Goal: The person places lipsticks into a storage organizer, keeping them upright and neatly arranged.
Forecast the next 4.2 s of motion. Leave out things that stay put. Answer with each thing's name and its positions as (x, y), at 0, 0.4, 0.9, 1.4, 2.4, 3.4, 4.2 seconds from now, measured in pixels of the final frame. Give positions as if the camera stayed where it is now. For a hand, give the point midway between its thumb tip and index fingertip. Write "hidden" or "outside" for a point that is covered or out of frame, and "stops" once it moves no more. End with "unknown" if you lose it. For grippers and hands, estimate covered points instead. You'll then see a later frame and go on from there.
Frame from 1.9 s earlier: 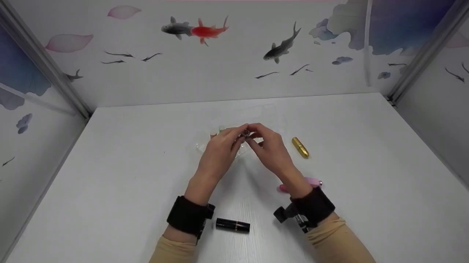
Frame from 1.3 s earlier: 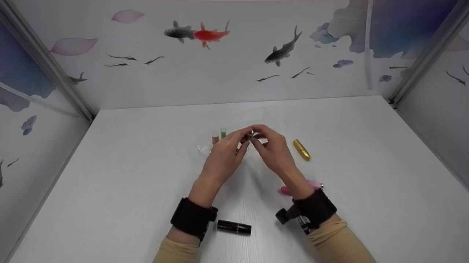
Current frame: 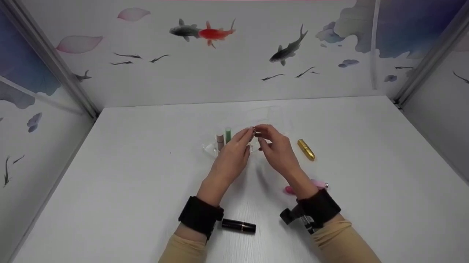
short black lipstick with silver-ringed cap: (253, 135) (251, 138) (251, 138) (251, 139) (250, 141) (249, 140) (246, 141)
left hand: (254, 139) (252, 139) (252, 140) (251, 141) (251, 143) (250, 145) (252, 151)
right hand: (260, 134) (257, 136) (256, 137) (255, 138) (255, 141) (255, 146) (257, 145)

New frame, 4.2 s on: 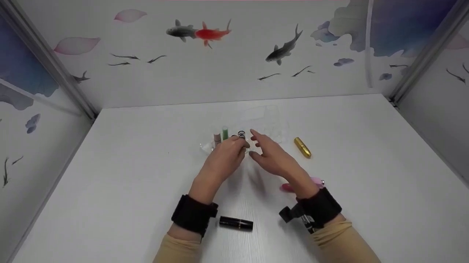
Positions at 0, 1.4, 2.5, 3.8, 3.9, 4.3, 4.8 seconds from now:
long black lipstick with gold band: (236, 224) (239, 192) (245, 138) (240, 131) stops
left hand: (249, 149) (238, 197) (249, 134) (240, 129) (240, 131) stops
right hand: (254, 144) (256, 194) (252, 142) (248, 133) (248, 133) (246, 137) (246, 138)

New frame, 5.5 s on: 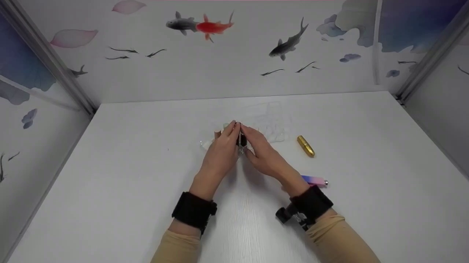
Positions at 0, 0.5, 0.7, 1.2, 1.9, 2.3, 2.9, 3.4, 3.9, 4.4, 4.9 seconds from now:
hot pink lipstick: (293, 191) (293, 191) (293, 191) (293, 191) (293, 191) (302, 190) (296, 186) (286, 169) (279, 157) (271, 141) (268, 126)
left hand: (241, 134) (241, 134) (242, 134) (245, 134) (279, 163) (282, 180) (286, 184) (284, 169) (282, 155) (275, 137) (268, 132)
right hand: (247, 138) (248, 139) (249, 138) (257, 136) (298, 174) (299, 188) (299, 186) (285, 173) (280, 160) (275, 140) (270, 125)

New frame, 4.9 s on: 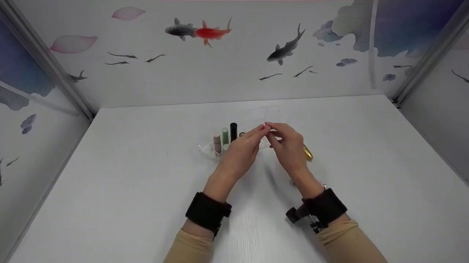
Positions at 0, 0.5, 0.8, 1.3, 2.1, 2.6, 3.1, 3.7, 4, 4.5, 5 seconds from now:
hot pink lipstick: (266, 131) (258, 130) (256, 131) (255, 133) (254, 134) (252, 136) stops
blue and pink gradient lipstick: (320, 185) (320, 185) (320, 185) (320, 185) (320, 185) (320, 185) (320, 185) (320, 185) (322, 187) (318, 185) (312, 174)
left hand: (267, 136) (260, 138) (258, 140) (257, 142) (258, 142) (260, 141) (276, 148) (295, 173) (302, 181) (303, 184) (298, 171)
right hand: (269, 130) (264, 133) (263, 135) (261, 139) (260, 141) (263, 138) (279, 146) (312, 181) (315, 188) (313, 185) (305, 175)

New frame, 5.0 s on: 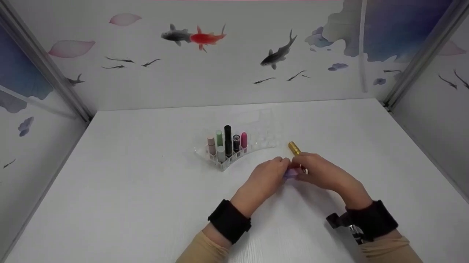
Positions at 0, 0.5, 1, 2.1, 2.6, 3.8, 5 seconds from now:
blue and pink gradient lipstick: (293, 172) (285, 158) (275, 141) (239, 127) (240, 128) (238, 131) (235, 130)
left hand: (290, 172) (286, 161) (281, 137) (245, 124) (243, 128) (242, 132) (282, 153)
right hand: (297, 176) (288, 161) (281, 139) (251, 129) (251, 133) (247, 139) (305, 152)

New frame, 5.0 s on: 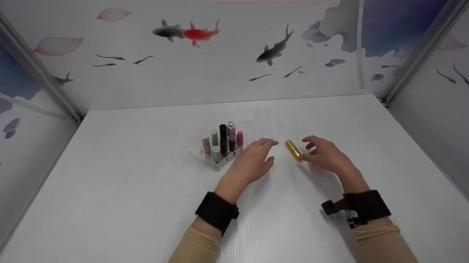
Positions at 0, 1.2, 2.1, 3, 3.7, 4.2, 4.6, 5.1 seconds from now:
gold lipstick: (294, 150) (298, 155) (282, 144) (256, 129) (251, 129) stops
left hand: (279, 152) (295, 156) (283, 148) (262, 129) (256, 128) (255, 131) (256, 133) (253, 134)
right hand: (303, 150) (301, 158) (283, 146) (266, 137) (260, 138) (259, 141) stops

